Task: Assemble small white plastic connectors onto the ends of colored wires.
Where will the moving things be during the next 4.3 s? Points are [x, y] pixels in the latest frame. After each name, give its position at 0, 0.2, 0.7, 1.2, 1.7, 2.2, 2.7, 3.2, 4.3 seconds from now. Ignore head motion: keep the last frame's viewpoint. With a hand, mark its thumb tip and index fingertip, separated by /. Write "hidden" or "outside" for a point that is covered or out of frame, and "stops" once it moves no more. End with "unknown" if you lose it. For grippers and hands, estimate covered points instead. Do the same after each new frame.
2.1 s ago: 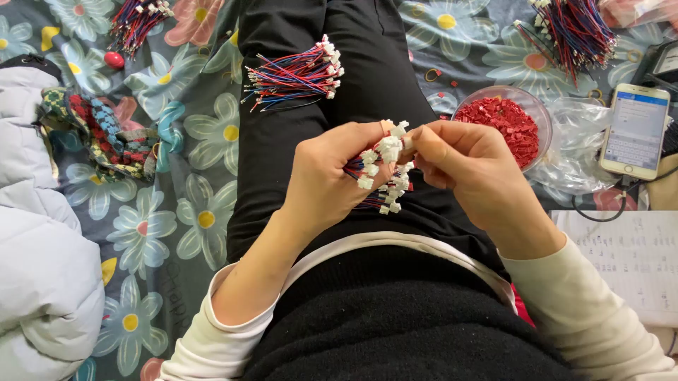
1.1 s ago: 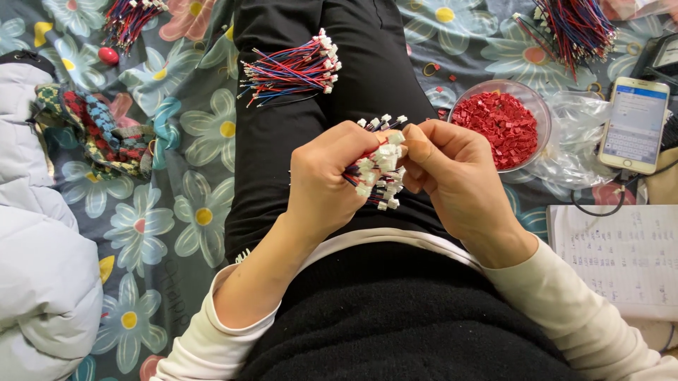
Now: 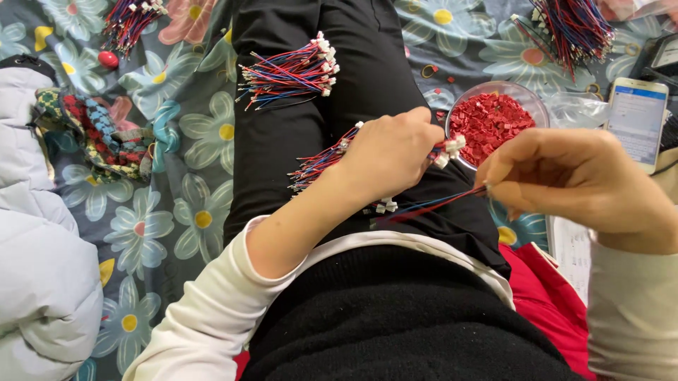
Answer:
bundle of colored wires with white connectors: [442, 151] [454, 147] [442, 123] [443, 138] [409, 137] [405, 154] [412, 161] [398, 157] [442, 112]
single red and blue wire lead with connector: [434, 203] [454, 204] [442, 196] [440, 187] hidden hidden hidden hidden hidden
left hand: [421, 154]/[422, 152] [425, 139]/[430, 145] [436, 141]/[434, 131] [457, 144]/[461, 131] [430, 144]/[440, 131] [422, 147]/[437, 126] [406, 162]/[438, 139] [415, 155]/[419, 167] [427, 116]/[430, 106]
right hand: [496, 197]/[489, 184] [505, 176]/[490, 168] [481, 143]/[466, 147] [474, 154]/[461, 152] [467, 134]/[445, 135] [450, 139]/[434, 150] [446, 143]/[430, 153] [437, 155]/[426, 166] [384, 179]/[367, 170]

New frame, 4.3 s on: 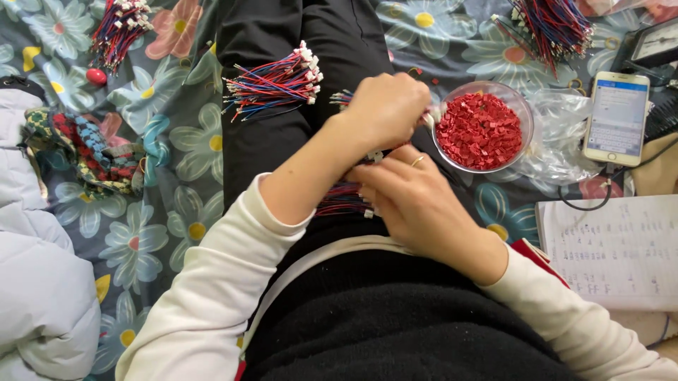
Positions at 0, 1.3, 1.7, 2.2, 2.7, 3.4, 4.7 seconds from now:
bundle of colored wires with white connectors: [424, 113] [355, 178] [354, 181] [350, 181] [297, 151] [301, 152] [303, 155]
left hand: [410, 118]/[412, 108] [369, 180]/[377, 158] [361, 177]/[375, 154] [373, 171]/[374, 178] [336, 144]/[346, 134] [340, 145]/[350, 137] [344, 151]/[351, 141]
right hand: [365, 184]/[347, 176] [391, 161]/[387, 148] [387, 165]/[378, 166] [392, 165]/[384, 172] [657, 126]/outside [629, 168]/[674, 124] [620, 163]/[674, 116]

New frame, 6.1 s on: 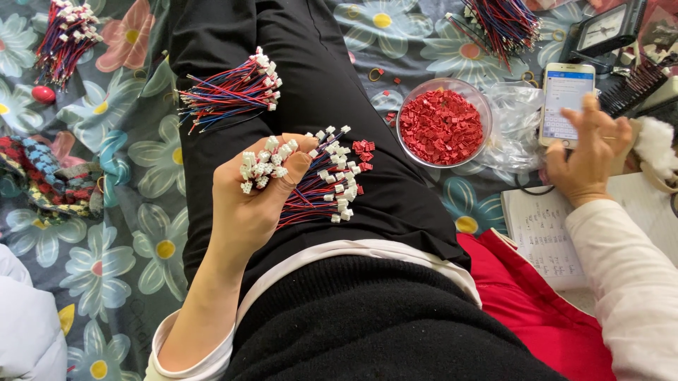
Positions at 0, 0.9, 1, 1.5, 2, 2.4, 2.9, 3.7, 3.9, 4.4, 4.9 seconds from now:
right hand: [559, 146]/[588, 97] [577, 151]/[617, 100] [580, 151]/[621, 103] [573, 149]/[611, 98] [576, 147]/[610, 96] [584, 151]/[625, 103] [555, 152]/[573, 104] [588, 150]/[625, 103] [574, 149]/[609, 96] [555, 145]/[577, 96] [566, 149]/[594, 100]

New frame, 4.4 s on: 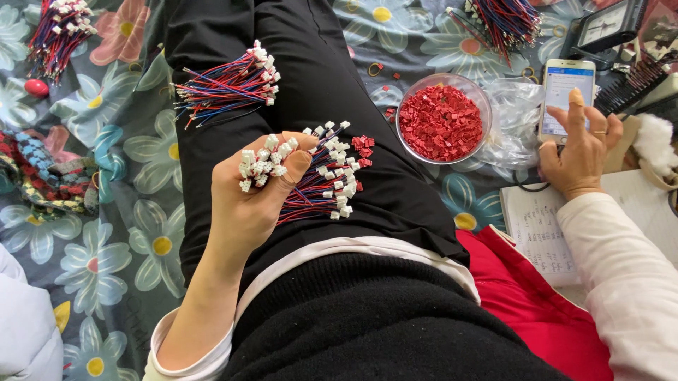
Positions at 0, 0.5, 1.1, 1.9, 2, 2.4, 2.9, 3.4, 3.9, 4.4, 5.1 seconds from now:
right hand: [553, 143]/[575, 94] [563, 147]/[593, 98] [581, 148]/[627, 101] [570, 148]/[602, 101] [567, 148]/[596, 99] [572, 144]/[617, 95] [570, 143]/[612, 91] [550, 141]/[579, 93] [581, 150]/[629, 101] [572, 149]/[601, 103] [580, 148]/[626, 102]

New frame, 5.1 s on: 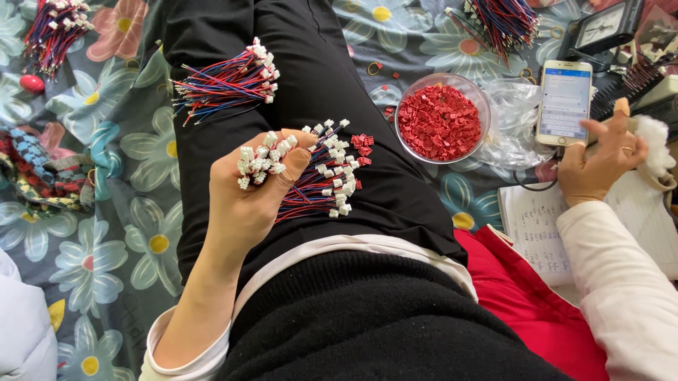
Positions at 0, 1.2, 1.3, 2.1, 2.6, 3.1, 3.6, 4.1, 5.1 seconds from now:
right hand: [577, 149]/[622, 104] [575, 146]/[621, 99] [568, 147]/[610, 97] [551, 144]/[581, 96] [578, 152]/[616, 106] [567, 150]/[604, 102] [555, 147]/[590, 97] [549, 145]/[582, 94] [576, 146]/[625, 101]

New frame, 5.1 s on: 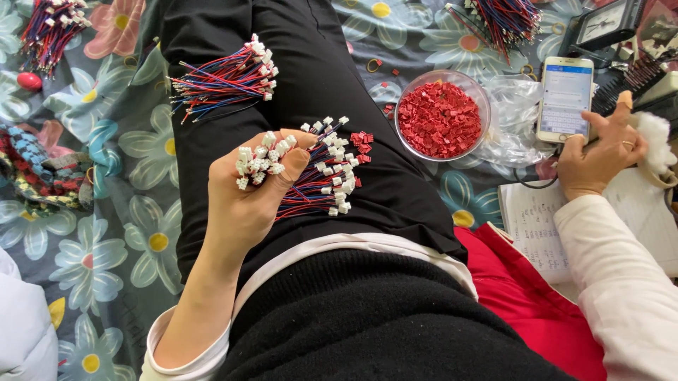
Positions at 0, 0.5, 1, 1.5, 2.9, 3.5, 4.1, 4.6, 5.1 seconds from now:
right hand: [577, 143]/[626, 98] [576, 149]/[620, 103] [568, 145]/[614, 95] [549, 141]/[578, 92] [555, 143]/[587, 97] [567, 142]/[611, 94] [558, 142]/[591, 94] [549, 141]/[588, 90] [561, 139]/[617, 90]

